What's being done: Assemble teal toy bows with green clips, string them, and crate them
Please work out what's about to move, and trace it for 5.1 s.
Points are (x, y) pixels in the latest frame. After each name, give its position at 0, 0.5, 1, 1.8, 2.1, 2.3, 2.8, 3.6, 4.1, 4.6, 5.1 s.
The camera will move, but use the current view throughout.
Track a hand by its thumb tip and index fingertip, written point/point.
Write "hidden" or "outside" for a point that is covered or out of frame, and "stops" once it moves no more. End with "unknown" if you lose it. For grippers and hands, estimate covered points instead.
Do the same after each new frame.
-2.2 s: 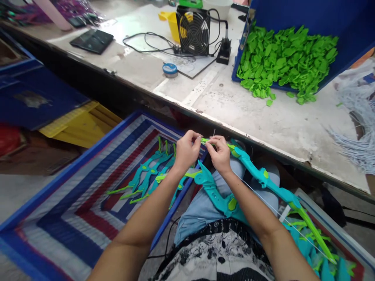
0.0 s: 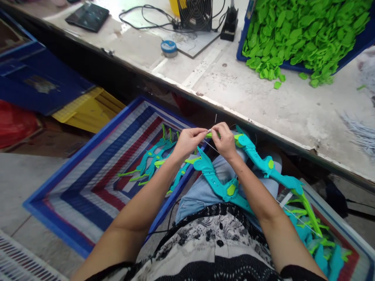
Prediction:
teal toy bow with green tips: (270, 168) (270, 168) (268, 178) stops
teal toy bow with green tips: (230, 191) (230, 191) (230, 192) (230, 195) (230, 192) (235, 199) (247, 204) (246, 203) (244, 207) (235, 212) (228, 212)
white bowstring: hidden hidden hidden (228, 225) (235, 244) (246, 248) (219, 219) (222, 213) (222, 210) (211, 220) (202, 200)
left hand: (210, 132)/(211, 134) (198, 145)/(199, 138) (200, 203)/(201, 200) (205, 205)/(201, 208) (229, 217)/(234, 212) (234, 227)/(234, 221) (170, 161)/(169, 161) (172, 151)/(173, 153) (178, 150)/(172, 144) (172, 152)/(172, 148) (169, 149)/(171, 145)
right hand: (212, 130)/(211, 134) (213, 134)/(211, 137) (198, 158)/(196, 161) (190, 169)/(188, 154) (193, 165)/(188, 154) (192, 168)/(187, 159) (201, 171)/(195, 161) (200, 171)/(195, 161) (198, 173)/(192, 163) (169, 148)/(168, 147) (179, 120)/(181, 126)

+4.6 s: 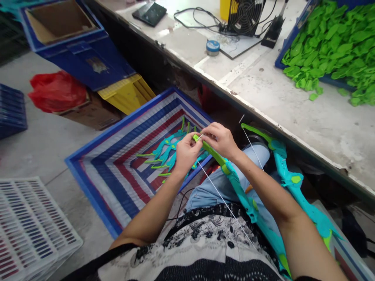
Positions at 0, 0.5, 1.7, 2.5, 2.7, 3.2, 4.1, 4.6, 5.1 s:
teal toy bow with green tips: (253, 209) (247, 207) (247, 204) (251, 205) stops
white bowstring: (230, 211) (221, 191) (242, 204) (246, 205) (245, 206) (239, 205) (239, 207) (239, 206) (237, 203)
left hand: (202, 140)/(201, 137) (201, 136)/(203, 134) (205, 127)/(204, 130) (207, 131)/(210, 133) (208, 128)/(210, 130) (210, 132)/(211, 134) (211, 133)/(211, 137) (208, 134)/(209, 139) (209, 135)/(209, 140)
right hand: (201, 136)/(200, 135) (215, 112)/(215, 118) (207, 128)/(199, 123) (208, 131)/(203, 132) (210, 131)/(205, 132) (213, 131)/(211, 133) (212, 134)/(210, 130) (211, 135)/(209, 137) (217, 132)/(216, 140)

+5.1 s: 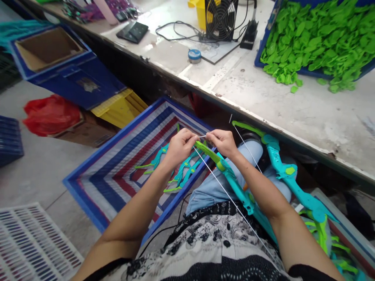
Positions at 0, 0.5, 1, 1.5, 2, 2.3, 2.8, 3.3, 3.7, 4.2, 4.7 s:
teal toy bow with green tips: (288, 173) (284, 175) (298, 186) (265, 179) (261, 176) (183, 160) (171, 153) (182, 160) (184, 161) (182, 159) (177, 158)
teal toy bow with green tips: (246, 201) (246, 204) (253, 201) (244, 173) (245, 178) (175, 169) (167, 161) (180, 166) (182, 167) (182, 164) (185, 163)
white bowstring: (230, 199) (225, 209) (225, 209) (272, 156) (273, 161) (187, 141) (155, 156) (170, 162) (173, 163) hidden hidden
left hand: (198, 137)/(199, 142) (188, 160)/(190, 157) (242, 192)/(246, 185) (238, 166)/(247, 154) (238, 165)/(246, 161) (167, 169)/(175, 156) (165, 164)/(162, 161) (178, 166)/(176, 164) (181, 167)/(178, 166) (178, 166)/(176, 163) (176, 161)/(172, 160)
right hand: (205, 133)/(206, 141) (266, 160)/(272, 151) (279, 172)/(274, 158) (264, 161)/(260, 161) (291, 158)/(285, 155) (271, 107)/(267, 107) (195, 124)/(194, 114) stops

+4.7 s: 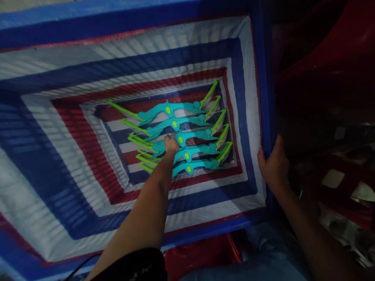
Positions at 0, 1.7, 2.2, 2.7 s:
left hand: (178, 142)/(174, 134) (191, 190)/(192, 181) unknown
right hand: (261, 148)/(276, 133) (262, 152)/(275, 139) (262, 156)/(271, 142) (262, 157)/(273, 143)

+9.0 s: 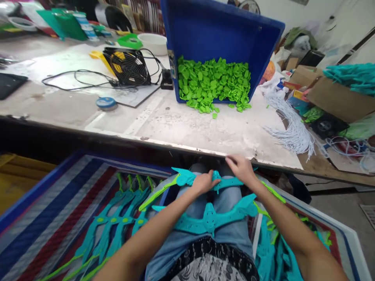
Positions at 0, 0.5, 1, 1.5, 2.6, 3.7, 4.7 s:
teal toy bow with green tips: (216, 180) (214, 180) (217, 179) (216, 180) (218, 181) (217, 181) (222, 174)
handful of green clips: (212, 108) (207, 107) (211, 128) stops
small green clip: hidden hidden hidden (229, 136) (219, 182) (219, 182) hidden
small green clip: hidden hidden hidden (227, 130) (227, 130) (225, 130) (223, 181)
left hand: (219, 181)/(212, 171) (218, 175)/(210, 171) (220, 177)/(213, 171) (215, 179)/(215, 173) (222, 177)/(214, 179) (219, 178)/(217, 170) (226, 176)/(218, 177)
right hand: (225, 160)/(223, 160) (201, 100)/(206, 95) (215, 126)/(212, 123) (229, 139)/(226, 140) (216, 184)/(219, 171) (224, 131)/(226, 130) (220, 181)/(224, 180)

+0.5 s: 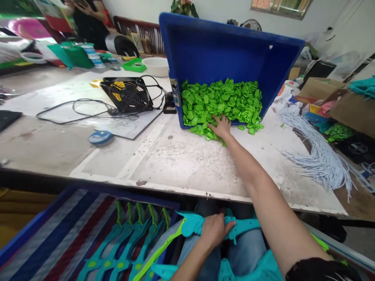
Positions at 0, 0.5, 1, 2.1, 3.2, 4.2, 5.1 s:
teal toy bow with green tips: (230, 226) (233, 225) (231, 225) (235, 229) (234, 228) (241, 225) (240, 222)
handful of green clips: (216, 131) (224, 161) (224, 157) stops
small green clip: hidden hidden (247, 172) (236, 228) (236, 229) hidden hidden
small green clip: hidden hidden (243, 162) (243, 162) (241, 162) (244, 237) (242, 235)
left hand: (234, 220)/(223, 210) (237, 223)/(226, 209) (231, 225)/(229, 213) (241, 227)/(230, 227) (237, 225)/(232, 211) (248, 229)/(235, 226) (244, 235)/(233, 220)
right hand: (209, 124)/(214, 117) (229, 159)/(224, 155) (248, 176)/(244, 176) (232, 233)/(234, 211) (239, 163)/(240, 159) (240, 237)/(243, 229) (238, 235)/(245, 222)

